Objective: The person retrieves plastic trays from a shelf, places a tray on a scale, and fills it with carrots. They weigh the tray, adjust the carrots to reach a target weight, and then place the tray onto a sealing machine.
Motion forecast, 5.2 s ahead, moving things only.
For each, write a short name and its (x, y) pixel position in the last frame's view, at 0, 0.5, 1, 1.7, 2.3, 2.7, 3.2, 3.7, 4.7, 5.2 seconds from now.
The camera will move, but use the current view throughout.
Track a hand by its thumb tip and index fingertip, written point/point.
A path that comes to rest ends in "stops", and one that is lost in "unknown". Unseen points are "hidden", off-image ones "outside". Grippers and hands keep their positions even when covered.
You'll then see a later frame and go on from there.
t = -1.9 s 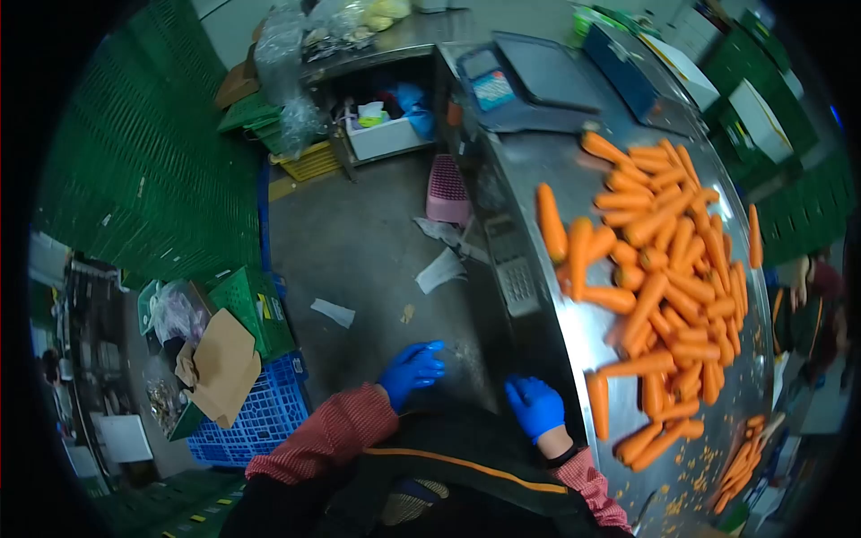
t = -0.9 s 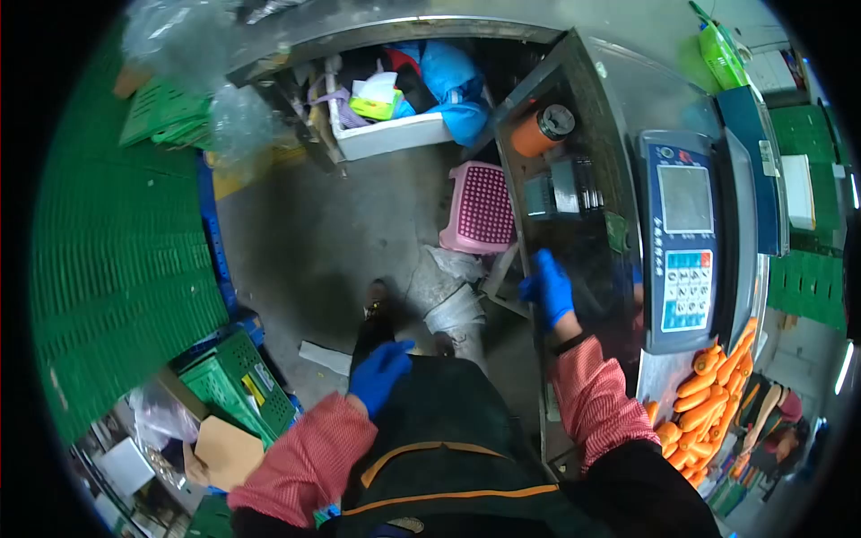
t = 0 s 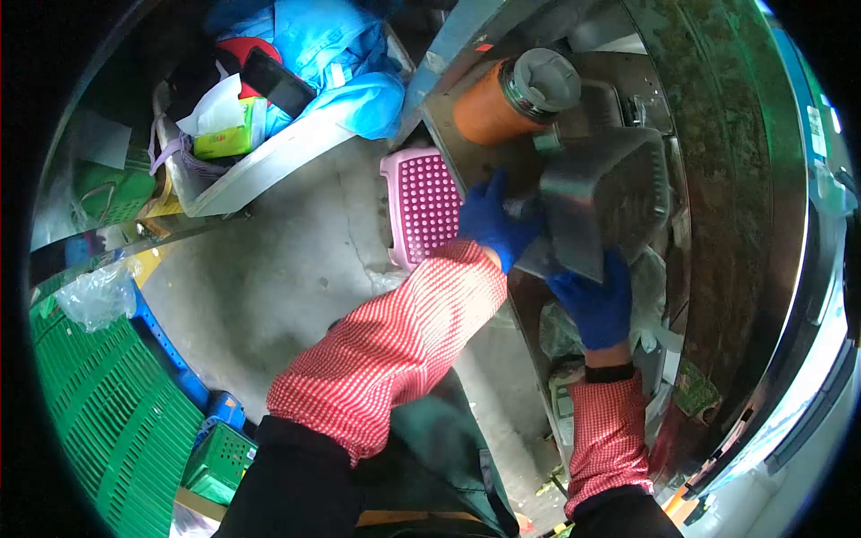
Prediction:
stack of clear plastic trays: (535, 242) (503, 253) (353, 366) (356, 358) (340, 340) (340, 368) (330, 385) (322, 435) hidden hidden
tall stack of clear plastic trays: (605, 202) (575, 284) (557, 238) (535, 243) (535, 243) (535, 243) (535, 243) (535, 243) hidden hidden
short stack of clear plastic trays: (585, 113) (585, 113) (585, 113) (596, 120) (627, 100) (603, 255) (618, 234) (618, 234) hidden hidden
left hand: (528, 214)/(497, 169) (497, 292)/(473, 250) (313, 419)/(306, 375) (319, 406)/(311, 368) (312, 391)/(308, 358) (307, 424)/(303, 389) (305, 440)/(302, 409) (289, 500)/(278, 451) unknown
right hand: (588, 268)/(574, 247) (595, 356)/(569, 337) (556, 290)/(544, 275) (526, 130)/(563, 105) (590, 121)/(618, 112) (546, 330)/(592, 286) (588, 267)/(542, 259) (433, 485)/(435, 461) (769, 410)/(772, 398) (751, 433)/(732, 431)

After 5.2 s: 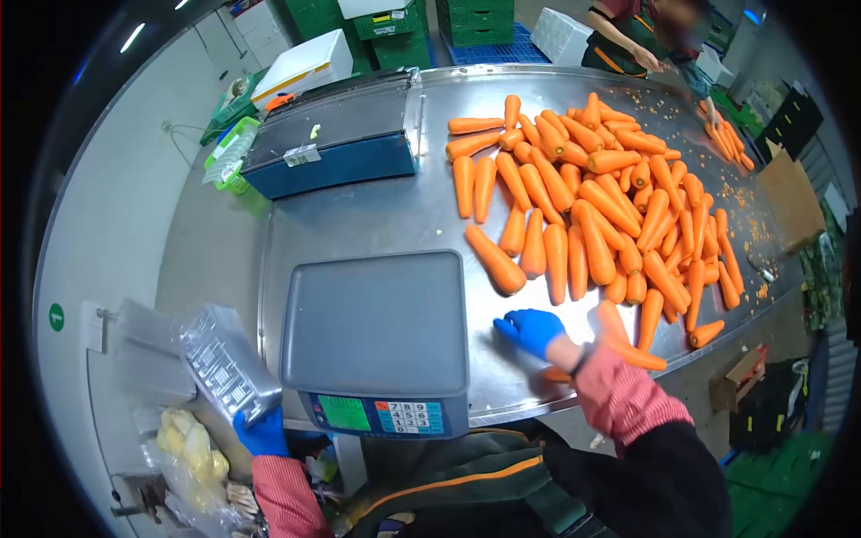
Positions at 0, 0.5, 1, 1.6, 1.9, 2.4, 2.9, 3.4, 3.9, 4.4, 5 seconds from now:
stack of clear plastic trays: (229, 363) (257, 309) (276, 325) (271, 358) stops
digital scale: (377, 342) (384, 316) (387, 291) stops
clear plastic tray: hidden hidden hidden hidden hidden (272, 351) (387, 270) stops
thick carrot: (495, 260) (495, 260) (495, 260) (495, 260) (495, 260) (495, 260) (488, 255) (449, 237) (376, 265) (350, 317) (327, 336)
left hand: (239, 412)/(248, 392) (280, 338)/(295, 323) (257, 366)/(272, 360) (283, 387)/(276, 379) (287, 386)/(283, 384) (267, 385)/(265, 385) (370, 301)/(370, 286) (314, 320)/(309, 302) (327, 330)/(320, 307) (343, 327)/(322, 288) (338, 355)/(310, 318)
right hand: (498, 326)/(509, 328) (473, 345)/(473, 338) (492, 318)/(486, 330) (488, 346)/(485, 348) (501, 357)/(498, 358) (491, 354)/(492, 350) (498, 285)/(517, 263) (476, 268)/(484, 230) (402, 273)/(395, 238) (444, 313)/(464, 269) (441, 369)/(491, 329)

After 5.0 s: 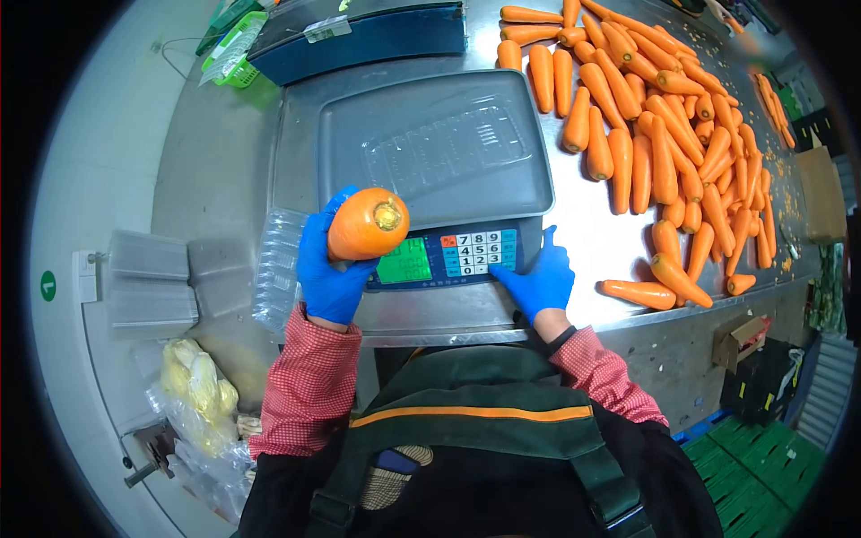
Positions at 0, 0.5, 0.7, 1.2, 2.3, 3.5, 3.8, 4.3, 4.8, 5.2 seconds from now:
clear plastic tray: (445, 145) (445, 145) (445, 145) (445, 145) (444, 142) outside stops
clear plastic tray: hidden hidden hidden hidden hidden hidden hidden (286, 258) (280, 214) (441, 159)
thick carrot: (367, 225) (419, 153) (441, 132) (428, 144) (448, 159) outside stops
carrot: (620, 169) (620, 169) (620, 169) (621, 155) (431, 135) outside stops
carrot: (541, 78) (541, 78) (541, 78) (541, 78) (541, 78) (541, 78) (541, 78) (537, 71) (566, 74) (457, 138)
left hand: (382, 249)/(346, 200) (421, 181)/(394, 134) (437, 163)/(417, 114) (404, 166)/(388, 120) (381, 211)/(369, 186) (312, 43)/(307, 36) (301, 263)/(287, 243) (297, 295)/(296, 294) (270, 236)/(271, 217) (443, 188)/(448, 174)
right hand: (496, 270)/(556, 228) (527, 264)/(575, 225) (542, 261)/(580, 226) (614, 193)/(638, 173) (526, 114)/(527, 101) outside (539, 82)/(559, 69) (535, 88)/(557, 75) (591, 100)/(578, 86) (505, 145)/(493, 104)

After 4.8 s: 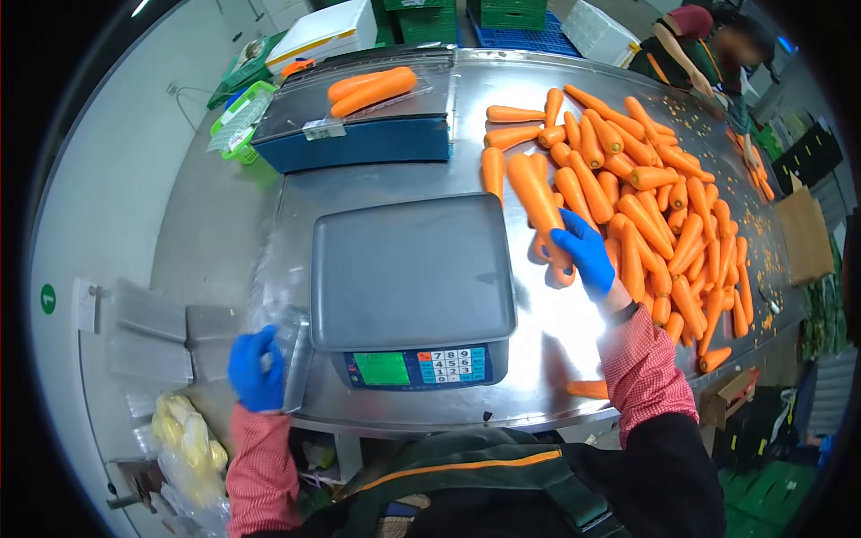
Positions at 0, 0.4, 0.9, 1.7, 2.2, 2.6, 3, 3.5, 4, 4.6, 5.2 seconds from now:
clear plastic tray: (278, 316) (423, 272) (431, 282) (431, 282) (431, 282) (431, 282) (431, 282) (422, 284) (313, 190) (329, 201) (329, 201)
carrot: (535, 202) (432, 274) (432, 277) (419, 303) (419, 303) (419, 303) (419, 303) (411, 300) (311, 202) (328, 209) (328, 209)
carrot: (549, 224) (549, 224) (546, 214) (442, 243) (395, 263) (425, 249) (430, 278) (419, 274) (312, 178) (329, 192) (329, 192)
carrot: (492, 175) (492, 175) (492, 175) (492, 175) (492, 175) (492, 175) (492, 175) (492, 175) (492, 175) (492, 175) (532, 201)
left hand: (271, 347)/(272, 332) (420, 313)/(425, 301) (395, 275)/(389, 242) (366, 293)/(345, 252) (358, 311)/(340, 277) (351, 317)/(339, 289) (324, 323)/(316, 302) (352, 310)/(349, 305) (273, 227)/(270, 222) (280, 287)/(273, 274) (289, 371)/(288, 370)
right hand: (554, 232)/(546, 213) (473, 281)/(465, 241) (531, 239)/(559, 202) (482, 260)/(453, 196) (385, 273)/(354, 239) (444, 242)/(426, 189) (509, 251)/(505, 226) (482, 279)/(488, 243) (355, 168)/(353, 143) (432, 148)/(452, 126) (541, 202)/(532, 203)

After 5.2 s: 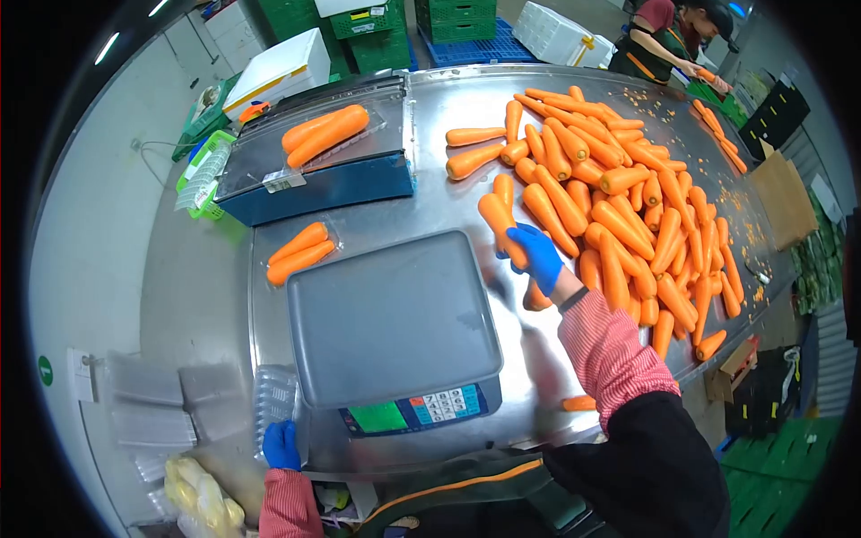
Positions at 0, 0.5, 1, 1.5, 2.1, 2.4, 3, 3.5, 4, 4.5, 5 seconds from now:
clear plastic tray: (276, 399) (389, 322) (406, 324) (406, 324) (404, 334) (384, 323) (237, 306) stops
clear plastic tray: hidden hidden hidden hidden hidden hidden hidden hidden (275, 399) (389, 321) (419, 307)
carrot: (502, 229) (460, 272) (415, 323) (415, 323) (410, 348) (391, 335) (242, 316) (237, 308) stops
carrot: (537, 292) (537, 292) (543, 257) (410, 300) (405, 328) (384, 309) (232, 294) (229, 288) stops
slender carrot: (504, 191) (504, 191) (504, 191) (504, 191) (504, 191) (504, 191) (504, 191) (504, 191) (502, 213) (461, 238) (414, 334)
thick carrot: (562, 202) (562, 202) (562, 202) (562, 202) (562, 202) (562, 202) (562, 202) (562, 202) (562, 202) (562, 202) (540, 178)
left hand: (288, 427)/(287, 426) (381, 370)/(387, 353) (368, 359)/(366, 336) (343, 384)/(341, 369) (343, 373)/(332, 361) (325, 362)/(320, 351) (222, 348)/(220, 343) (264, 402)/(250, 390) (287, 435)/(287, 440) (371, 369)/(374, 354) (407, 362)/(399, 331)
right hand: (511, 230)/(502, 231) (486, 309)/(483, 247) (534, 279)/(564, 243) (444, 304)/(418, 267) (469, 320)/(475, 307) (442, 308)/(445, 289) (260, 288)/(260, 277) (334, 232)/(335, 200) (502, 236)/(516, 221) (496, 282)/(488, 228) (522, 194)/(538, 169)

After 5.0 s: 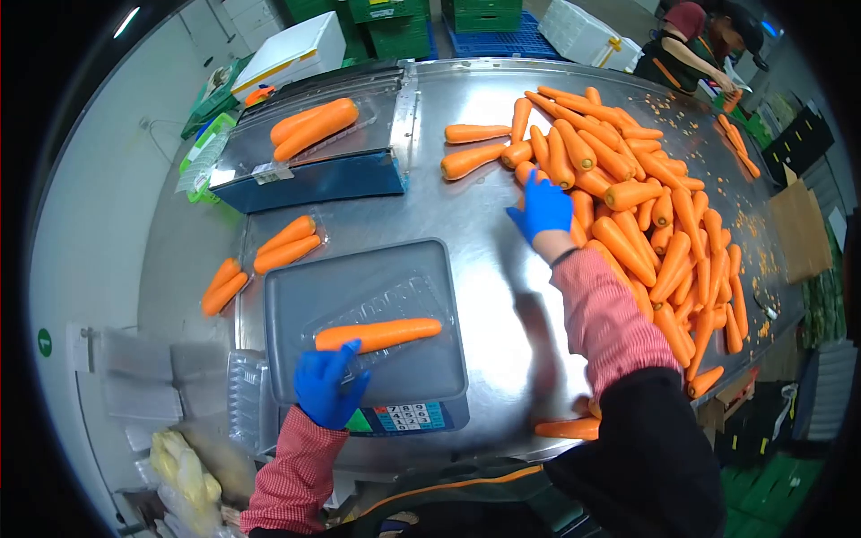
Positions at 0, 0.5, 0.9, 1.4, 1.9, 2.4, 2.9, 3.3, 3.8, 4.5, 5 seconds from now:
clear plastic tray: (381, 323) (366, 335) (359, 347) (359, 347) (314, 331) (224, 336) (239, 324) (235, 284) stops
clear plastic tray: hidden hidden hidden hidden hidden hidden hidden hidden (249, 388) (248, 391) (382, 334)
slender carrot: (378, 334) (378, 334) (378, 334) (378, 334) (327, 337) (232, 345) (245, 334) (235, 292) stops
thick carrot: (538, 186) (531, 190) (383, 288) (361, 317) (317, 313) (221, 324) (237, 310) (230, 274) stops
carrot: (543, 230) (543, 230) (543, 230) (543, 230) (543, 230) (543, 230) (543, 230) (543, 230) (523, 243) (553, 300) (384, 332)
left hand: (365, 376)/(356, 346) (312, 380)/(298, 353) (307, 401)/(298, 380) (304, 393)/(293, 376) (273, 359)/(268, 348) (212, 367)/(210, 361) (241, 352)/(222, 319) (228, 318)/(207, 280) (271, 430)/(261, 421) (229, 420)/(227, 422) (377, 375)/(381, 363)
right hand: (515, 204)/(535, 177) (531, 215)/(544, 164) (407, 282)/(414, 242) (436, 294)/(436, 274) (367, 298)/(371, 283) (254, 321)/(255, 309) (233, 335)/(225, 314) (415, 266)/(413, 229) (532, 268)/(540, 258) (552, 317)/(554, 311) (412, 351)/(397, 303)

